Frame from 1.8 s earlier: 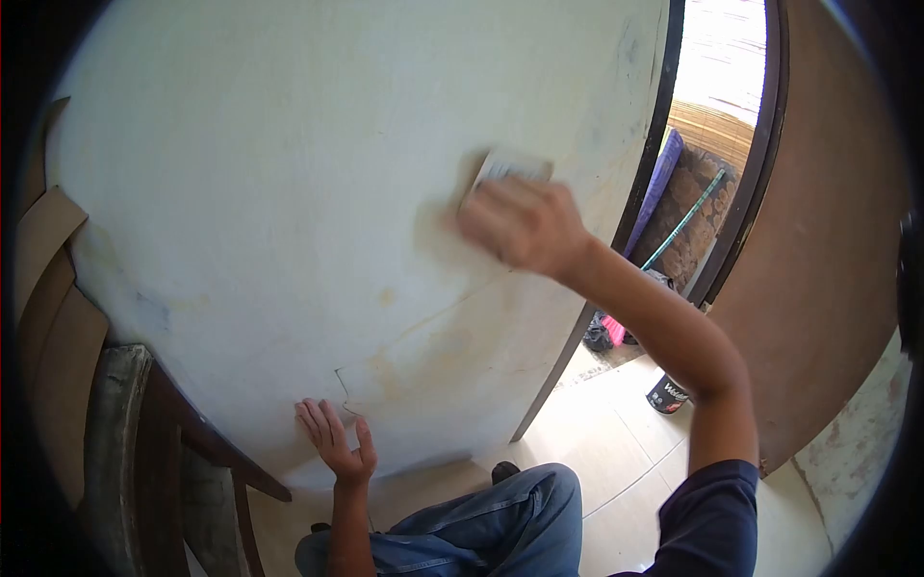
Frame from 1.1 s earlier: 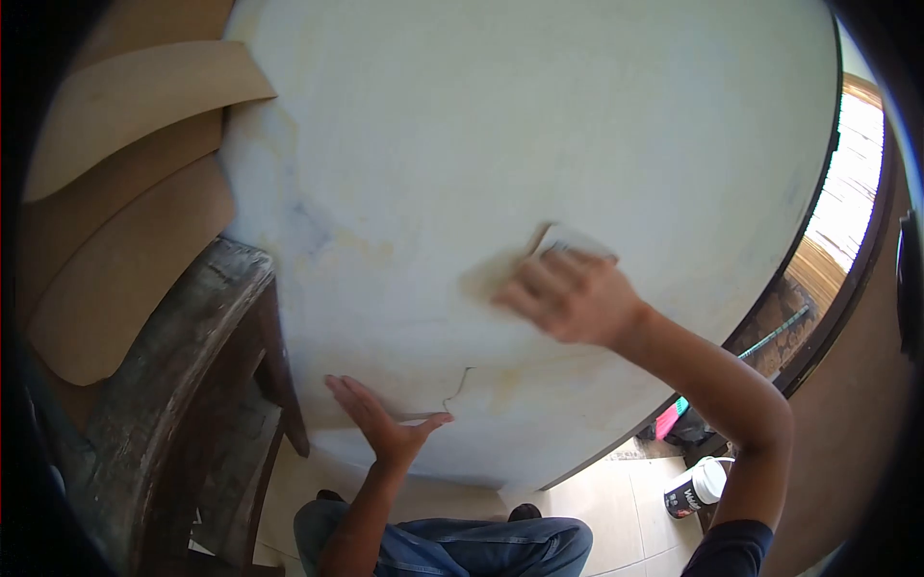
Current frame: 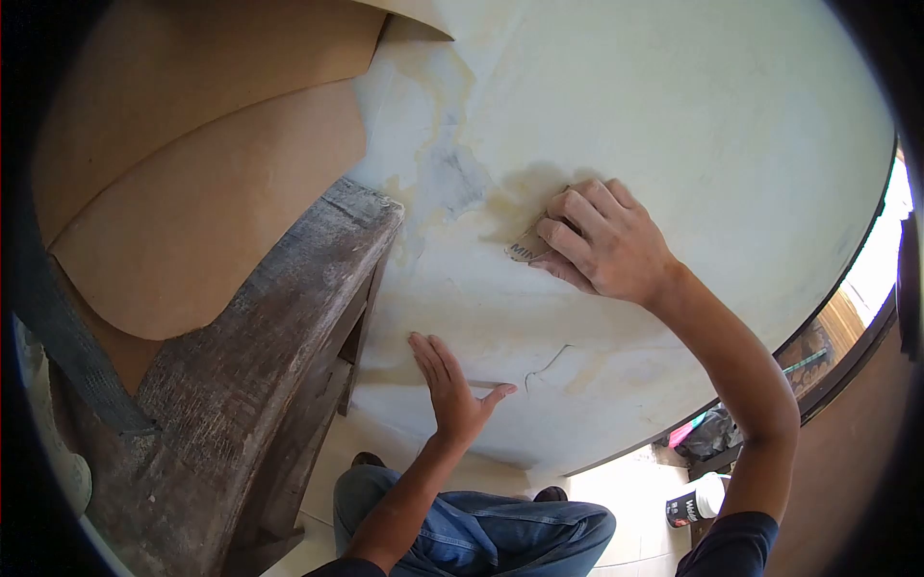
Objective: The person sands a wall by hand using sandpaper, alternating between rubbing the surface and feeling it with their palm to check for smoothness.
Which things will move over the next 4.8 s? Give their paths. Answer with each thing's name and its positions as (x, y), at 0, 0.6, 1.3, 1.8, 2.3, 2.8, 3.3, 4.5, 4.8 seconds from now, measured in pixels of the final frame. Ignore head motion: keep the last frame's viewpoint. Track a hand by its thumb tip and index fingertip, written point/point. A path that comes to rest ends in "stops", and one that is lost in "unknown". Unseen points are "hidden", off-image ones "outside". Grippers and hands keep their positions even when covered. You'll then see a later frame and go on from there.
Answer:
folded piece of sandpaper: (546, 239) (550, 81) (556, 33) (567, 35) (549, 32) (514, 58) outside (477, 195) (488, 248)
right hand: (542, 252)/(562, 233) (518, 116)/(507, 106) (543, 53)/(540, 46) (550, 62)/(539, 49) (539, 61)/(520, 47) (501, 83)/(489, 67) outside outside (476, 283)/(464, 270)

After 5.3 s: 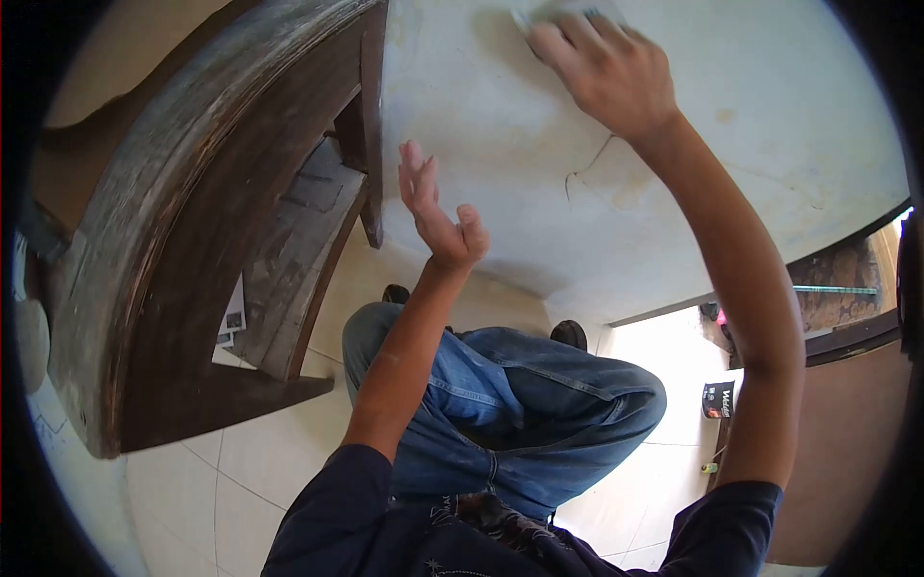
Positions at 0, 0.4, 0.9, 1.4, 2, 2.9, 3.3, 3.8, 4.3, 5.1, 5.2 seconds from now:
folded piece of sandpaper: (566, 17) (428, 124) (521, 22) (549, 182) (557, 297) (560, 285) (557, 283) (550, 282) (550, 283) (556, 299) (552, 285)
left hand: (471, 208)/(427, 158) (432, 211)/(397, 161) (420, 213)/(401, 163) (464, 210)/(461, 190) (561, 302)/(556, 287) (554, 290)/(547, 284) (548, 288)/(542, 283) (553, 286)/(545, 283) (542, 265)/(549, 272) (555, 316)/(561, 284) (553, 308)/(565, 276)
right hand: (555, 53)/(534, 30) (420, 152)/(418, 139) (505, 73)/(485, 49) (457, 271)/(459, 270) (555, 308)/(555, 303) (565, 289)/(566, 278) (564, 287)/(564, 277) (555, 291)/(565, 292) (559, 293)/(566, 283) (550, 311)/(564, 316) (558, 310)/(571, 316)

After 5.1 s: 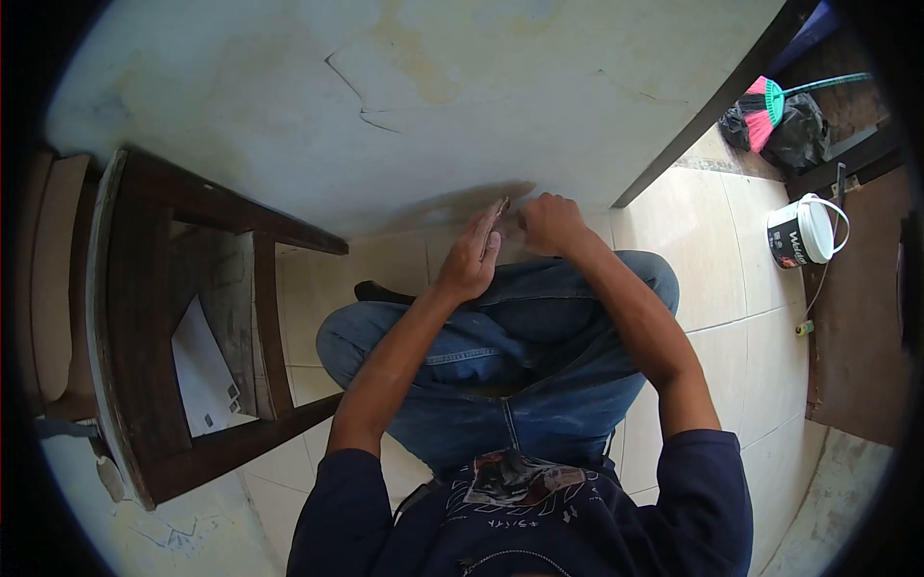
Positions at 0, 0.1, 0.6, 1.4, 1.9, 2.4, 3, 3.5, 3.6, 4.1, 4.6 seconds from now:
folded piece of sandpaper: (495, 221) (476, 211) (356, 157) (387, 148) (444, 134) (537, 126) (624, 138) (478, 168) (542, 169) (454, 174) (562, 189)
left hand: (502, 239)/(494, 200) (489, 235)/(484, 193) (371, 152)/(319, 161) (408, 157)/(360, 147) (479, 149)/(449, 116) (551, 160)/(561, 129) (625, 165)/(665, 149) (477, 192)/(516, 178) (539, 195)/(577, 179) (452, 192)/(495, 181) (562, 209)/(593, 192)
right hand: (505, 233)/(530, 228) (509, 228)/(536, 225) (505, 251)/(517, 224) (498, 262)/(513, 236) (506, 265)/(517, 234) (505, 270)/(515, 240) (499, 268)/(511, 244) (495, 287)/(509, 268) (497, 285)/(511, 268) (489, 286)/(503, 268) (510, 288)/(522, 266)

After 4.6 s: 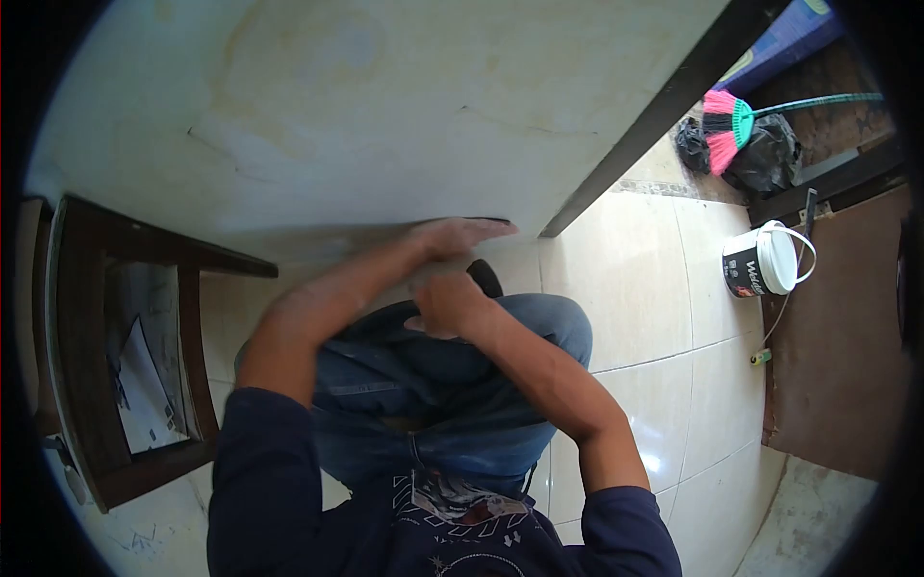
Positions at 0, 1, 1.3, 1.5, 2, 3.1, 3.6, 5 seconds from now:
folded piece of sandpaper: (479, 221) (517, 218) (362, 234) (330, 236) (491, 230) (363, 242) (284, 268) (254, 232)
left hand: (478, 242)/(513, 224) (520, 241)/(546, 225) (373, 254)/(400, 238) (340, 257)/(367, 240) (499, 251)/(526, 237) (372, 258)/(400, 249) (289, 295)/(301, 270) (329, 234)/(355, 242)
right hand: (411, 328)/(428, 304) (417, 327)/(429, 295) (407, 326)/(421, 291) (397, 330)/(409, 298) (418, 328)/(436, 310) (409, 317)/(426, 282) (403, 322)/(411, 281) (277, 227)/(212, 217)

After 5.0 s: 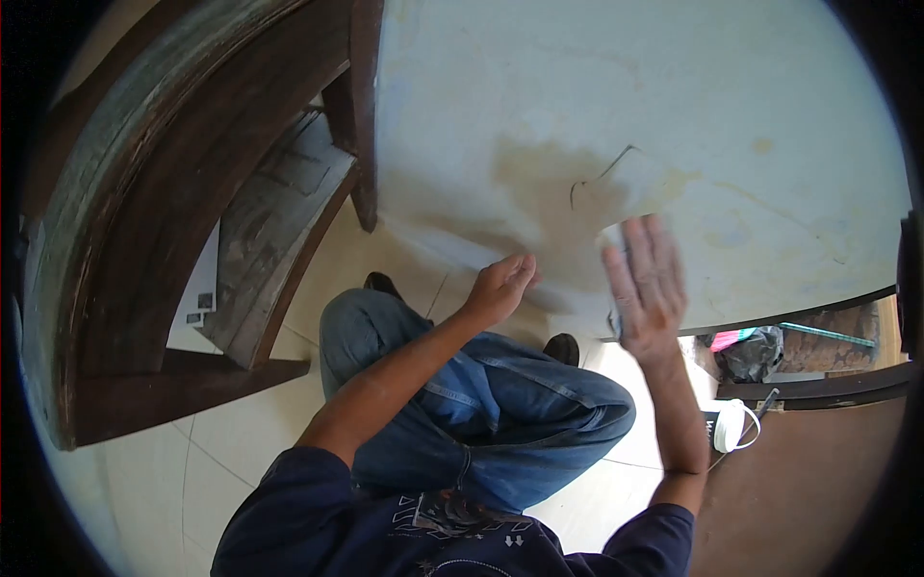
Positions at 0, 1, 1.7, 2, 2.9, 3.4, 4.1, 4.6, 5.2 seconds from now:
folded piece of sandpaper: (624, 267) (607, 140) (540, 34) (480, 70) (458, 79) outside (730, 72) (819, 160) (759, 241)
left hand: (537, 262)/(535, 277) (544, 274)/(532, 277) (539, 265)/(528, 267) (549, 288)/(535, 282) (552, 311)/(539, 307) (552, 309)/(538, 304) (550, 310)/(536, 306) (550, 308)/(538, 304) (543, 296)/(536, 287)
right hand: (615, 267)/(607, 225) (628, 168)/(592, 108) (546, 106)/(496, 36) (491, 126)/(444, 67) (477, 114)/(426, 66) (564, 18)/outside (761, 128)/(745, 54) (811, 212)/(817, 155) (748, 264)/(781, 241)

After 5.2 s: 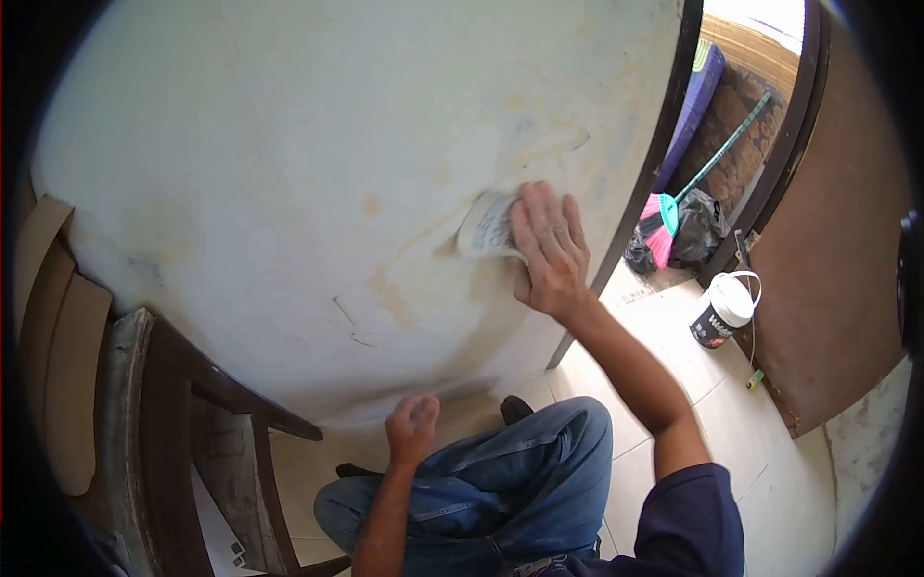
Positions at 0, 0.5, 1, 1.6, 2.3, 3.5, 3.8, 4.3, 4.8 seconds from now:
folded piece of sandpaper: (500, 226) (526, 204) (517, 212) (637, 160) (618, 130) (556, 104) (585, 58) (591, 39) outside
left hand: (433, 403)/(427, 400) (378, 364)/(370, 355) (378, 374)/(374, 366) (400, 372)/(377, 346) (406, 375)/(381, 348) stops
right hand: (517, 249)/(513, 204) (522, 222)/(528, 174) (529, 229)/(529, 183) (584, 202)/(601, 160) (594, 172)/(622, 128) (559, 135)/(566, 79) (571, 111)/(568, 54) (561, 96)/(557, 36) outside

